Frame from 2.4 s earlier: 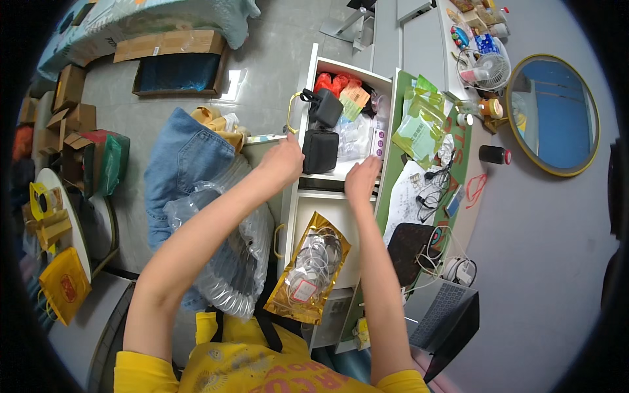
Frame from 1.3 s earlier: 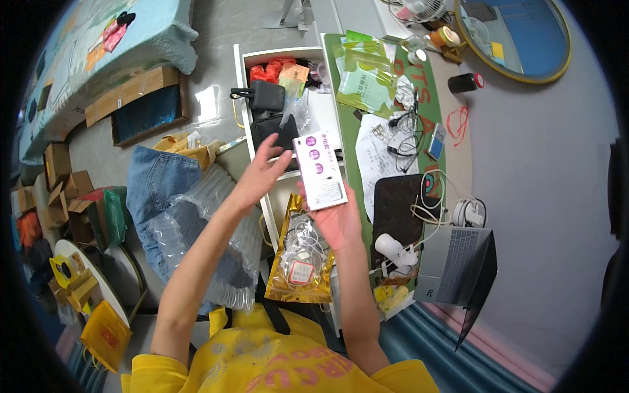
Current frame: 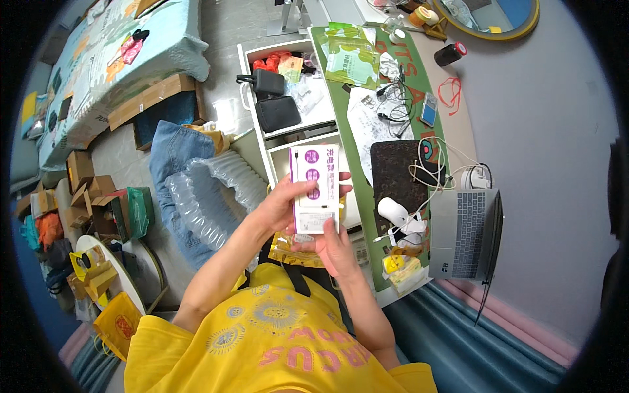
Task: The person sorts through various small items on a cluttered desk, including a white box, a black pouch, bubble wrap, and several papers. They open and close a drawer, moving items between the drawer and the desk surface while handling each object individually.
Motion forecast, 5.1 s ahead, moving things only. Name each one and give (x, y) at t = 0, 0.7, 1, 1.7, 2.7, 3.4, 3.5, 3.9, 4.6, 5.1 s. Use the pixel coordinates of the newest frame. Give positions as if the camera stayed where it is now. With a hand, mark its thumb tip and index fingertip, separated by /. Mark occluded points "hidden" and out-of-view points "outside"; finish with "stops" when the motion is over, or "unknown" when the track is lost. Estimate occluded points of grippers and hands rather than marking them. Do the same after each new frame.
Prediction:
white box with purple print: (316, 189) (324, 193) (323, 196) (318, 202) (318, 202) (316, 191) (319, 192) (323, 190) (334, 182) (341, 176)
small clear plastic bag with cable: hidden hidden hidden hidden hidden (325, 207) (336, 206) (360, 197) (385, 182) (377, 178)
left hand: (315, 180)/(336, 165) (309, 154)/(338, 172) (308, 159)/(331, 171) (307, 168)/(330, 184) (300, 168)/(328, 181) (298, 164)/(322, 175) (303, 164)/(326, 178) (312, 161)/(331, 177) (319, 156)/(337, 171) (321, 153)/(339, 164)
right hand: (333, 216)/(309, 207) (342, 216)/(350, 199) (335, 220)/(344, 202) (332, 216)/(320, 189) (336, 221)/(341, 214) (345, 208)/(347, 208) (353, 206)/(354, 207) (387, 188)/(381, 189) (421, 178)/(415, 178) (395, 188)/(395, 173)

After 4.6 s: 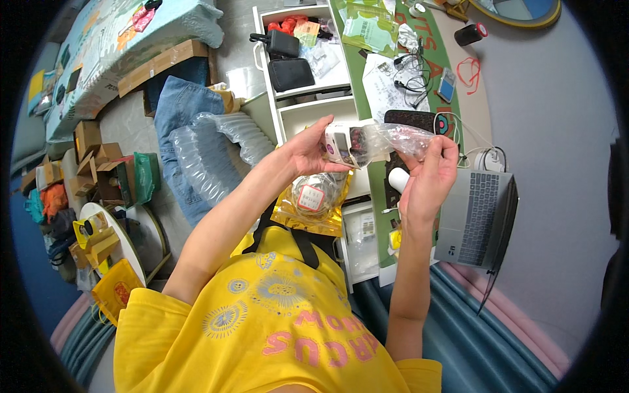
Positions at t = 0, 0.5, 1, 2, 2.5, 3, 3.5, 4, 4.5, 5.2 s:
white box with purple print: (346, 142) (354, 137) (354, 133) (338, 145) (339, 158) (343, 162) (328, 170) (327, 169) (323, 164) (328, 164)
small clear plastic bag with cable: (401, 140) (392, 136) (376, 129) (362, 150) hidden hidden hidden hidden hidden hidden
left hand: (332, 114)/(350, 132) (334, 112)/(353, 126) (333, 113)/(352, 121) (325, 118)/(342, 133) (330, 134)/(338, 145) (323, 134)/(343, 146) (317, 135)/(336, 152) (316, 140)/(336, 154) (311, 135)/(331, 148) (314, 135)/(330, 148)
right hand: (439, 139)/(432, 139) (411, 149)/(411, 132) (380, 130)/(387, 125) (374, 160)/(367, 151) (355, 181)/(353, 164) (350, 187)/(361, 172) (346, 191)/(348, 182) (348, 200)/(349, 187) (340, 190)/(336, 175) (345, 169)/(346, 167)

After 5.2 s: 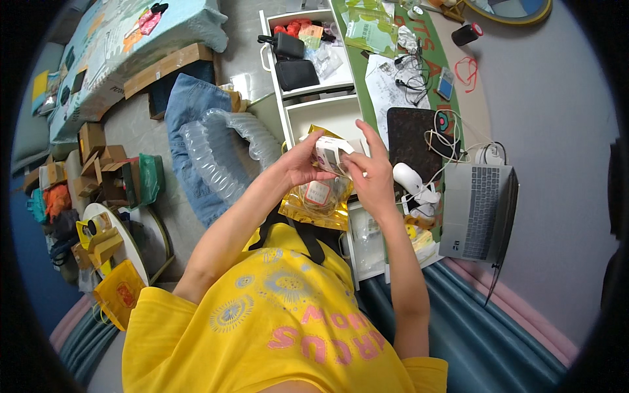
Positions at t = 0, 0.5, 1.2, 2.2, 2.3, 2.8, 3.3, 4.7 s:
white box with purple print: (334, 156) (322, 127) (319, 120) (304, 117) (308, 115) (311, 123) (309, 131) (324, 139)
blue and silver pocket scale: (445, 84) (445, 84) (445, 84) (437, 110) (401, 150) (353, 140) (330, 129) (344, 144)
left hand: (320, 130)/(336, 143) (301, 109)/(321, 120) (304, 102)/(325, 114) (286, 93)/(307, 107) (288, 90)/(311, 104) (297, 94)/(313, 114) (300, 107)/(316, 126) (307, 114)/(322, 127)
right hand: (351, 159)/(352, 157) (421, 149)/(416, 139) (418, 147)/(417, 147) (452, 140)/(455, 112) (429, 175)/(427, 130) (376, 161)/(373, 115) (361, 160)/(346, 122) (351, 154)/(357, 137)

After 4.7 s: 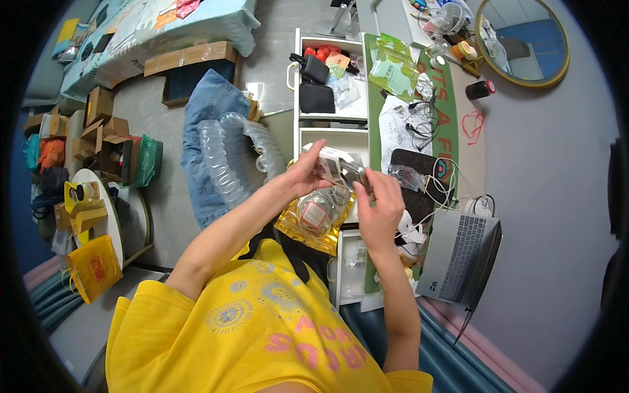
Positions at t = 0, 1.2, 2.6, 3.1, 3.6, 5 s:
white box with purple print: (332, 166) (331, 163) (339, 186) (345, 181) (343, 178) (450, 142)
blue and silver pocket scale: (354, 176) (341, 188) hidden hidden hidden hidden
left hand: (323, 140)/(333, 154) (323, 137)/(338, 147) (332, 165)/(347, 178) (328, 160)/(344, 174) (323, 167)/(329, 169) (205, 154)/(210, 146)
right hand: (359, 186)/(368, 172) (345, 198)/(353, 186) (359, 186)/(363, 159) (367, 176)/(370, 156) (369, 179)/(378, 170) (405, 186)/(409, 165)

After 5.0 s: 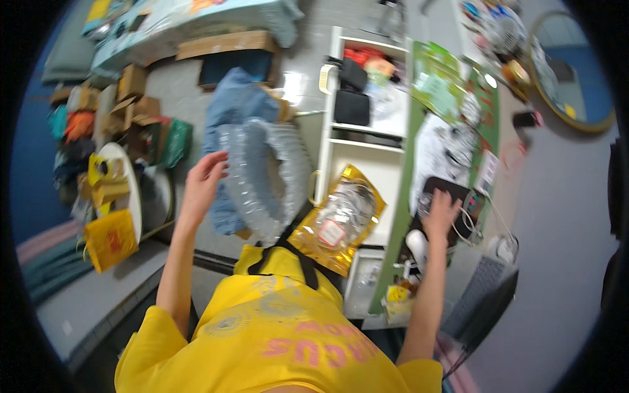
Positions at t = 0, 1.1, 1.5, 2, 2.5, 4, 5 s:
small clear plastic bag with cable: (428, 203) (354, 293) (340, 260) (264, 224) hidden (267, 209) (262, 186)
black drawstring pouch: hidden hidden hidden (266, 163) (268, 168) (271, 177) (271, 176)
left hand: (221, 164)/(228, 155) (291, 145)/(291, 142) (287, 142)/(291, 141) (250, 160)/(260, 153) (253, 162)/(257, 153) (262, 173)/(260, 166) (260, 178)/(257, 171)
right hand: (432, 213)/(440, 192) (375, 280)/(365, 268) (342, 244)/(342, 224) (254, 219)/(260, 204) (261, 200)/(263, 171) (280, 185)/(266, 183) (262, 188)/(262, 183)

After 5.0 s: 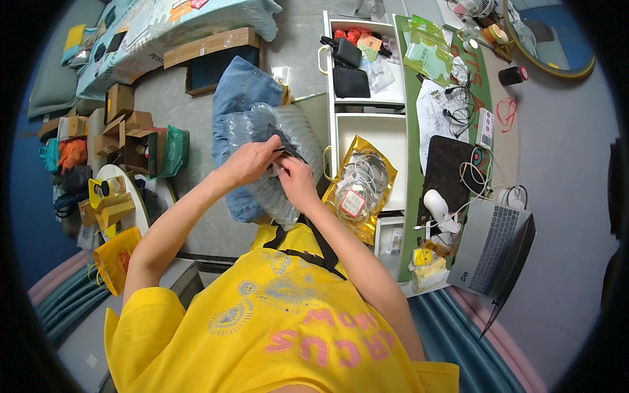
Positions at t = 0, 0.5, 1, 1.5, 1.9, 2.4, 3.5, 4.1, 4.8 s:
black drawstring pouch: (287, 153) (284, 158) (278, 143) (274, 144) (274, 136) hidden hidden hidden (278, 119)
clear inflatable bubble wrap bag: (273, 162) (273, 162) (273, 162) (273, 162) (273, 162) (273, 162) (282, 140) (277, 155) (261, 146)
left hand: (277, 155)/(273, 149) (269, 143)/(270, 135) (265, 122)/(264, 119) (242, 84)/(249, 88) (238, 81)/(247, 84) (271, 138)/(269, 136) (303, 124)/(307, 126) (287, 128)/(286, 121) (259, 165)/(239, 140)
right hand: (279, 167)/(278, 162) (267, 177)/(273, 150) (285, 168)/(298, 158) (288, 186)/(288, 190) (278, 171)/(277, 176) (264, 135)/(261, 131) (263, 197)/(258, 193) (326, 88)/(344, 69) (350, 85)/(353, 68)

